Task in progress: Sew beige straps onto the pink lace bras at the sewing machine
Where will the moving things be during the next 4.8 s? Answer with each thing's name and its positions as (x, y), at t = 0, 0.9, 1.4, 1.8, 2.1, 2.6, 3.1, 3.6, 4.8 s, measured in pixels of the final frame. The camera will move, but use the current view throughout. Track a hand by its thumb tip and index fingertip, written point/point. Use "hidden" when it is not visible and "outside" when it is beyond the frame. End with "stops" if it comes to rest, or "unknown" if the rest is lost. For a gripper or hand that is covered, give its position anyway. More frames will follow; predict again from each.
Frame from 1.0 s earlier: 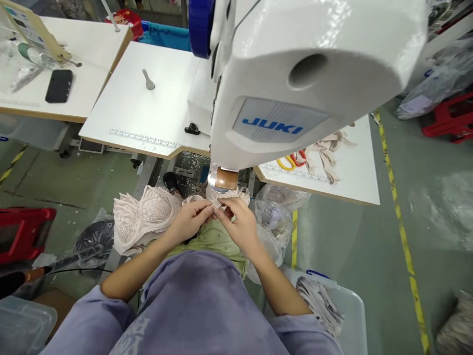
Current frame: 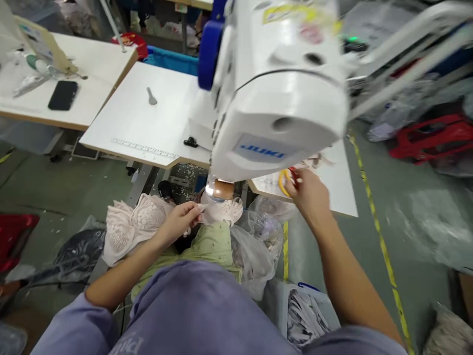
pink lace bra with beige strap: (218, 211) (213, 213) (212, 209) (212, 210) (214, 211) (219, 219) (222, 230) (218, 214) (207, 195)
red and yellow scissors: (287, 179) (232, 240) (220, 233) (224, 235) (268, 207) (293, 174) stops
left hand: (204, 209)/(200, 221) (202, 210)/(196, 221) (201, 209)/(200, 219) (200, 207)/(198, 219) (200, 206)/(196, 218) (209, 219)/(208, 221) (218, 267)/(224, 215) (214, 276)/(214, 215) (216, 214)/(219, 189)
right hand: (284, 185)/(287, 180) (234, 246)/(233, 233) (220, 240)/(221, 226) (226, 241)/(225, 230) (265, 208)/(268, 202) (232, 216)/(227, 216) (241, 219)/(237, 222) (238, 224)/(233, 232) unknown

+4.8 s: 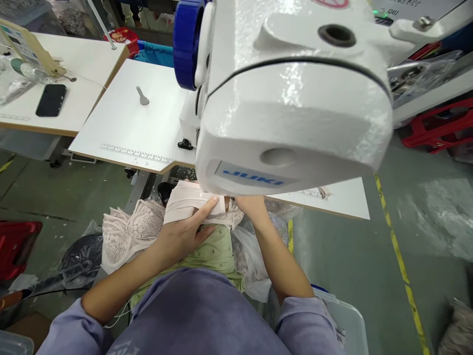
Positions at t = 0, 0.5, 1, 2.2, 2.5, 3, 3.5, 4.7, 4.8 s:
pink lace bra with beige strap: (201, 205) (201, 205) (205, 207) (206, 207) (211, 219) (230, 237) (229, 236) hidden hidden
left hand: (211, 226)/(214, 198) (211, 226)/(214, 199) (209, 227)/(192, 190) (215, 231)/(206, 197) (226, 254)/(224, 224) (230, 295)/(236, 252) (224, 260)/(232, 247) unknown

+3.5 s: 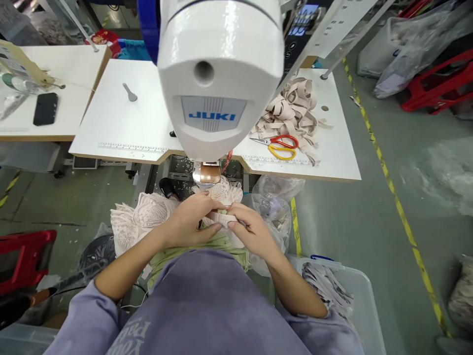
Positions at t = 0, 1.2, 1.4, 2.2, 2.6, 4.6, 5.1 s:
pink lace bra with beige strap: (222, 203) hidden hidden (229, 199) (211, 196) (207, 203) (208, 205)

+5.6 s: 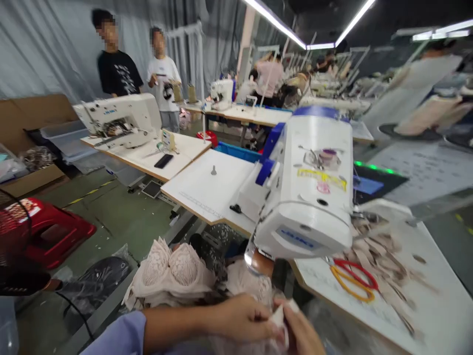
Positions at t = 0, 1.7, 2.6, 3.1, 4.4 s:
pink lace bra with beige strap: (255, 291) (256, 284) (258, 282) (267, 281) (263, 280)
left hand: (281, 329)/(283, 345) (263, 261)/(269, 263) (264, 260)/(269, 263) (261, 261)/(265, 261) (253, 261)/(260, 253)
right hand: (279, 304)/(271, 300) (278, 244)/(275, 242) (279, 242)/(279, 252) (275, 237)/(273, 239) (277, 240)/(275, 244)

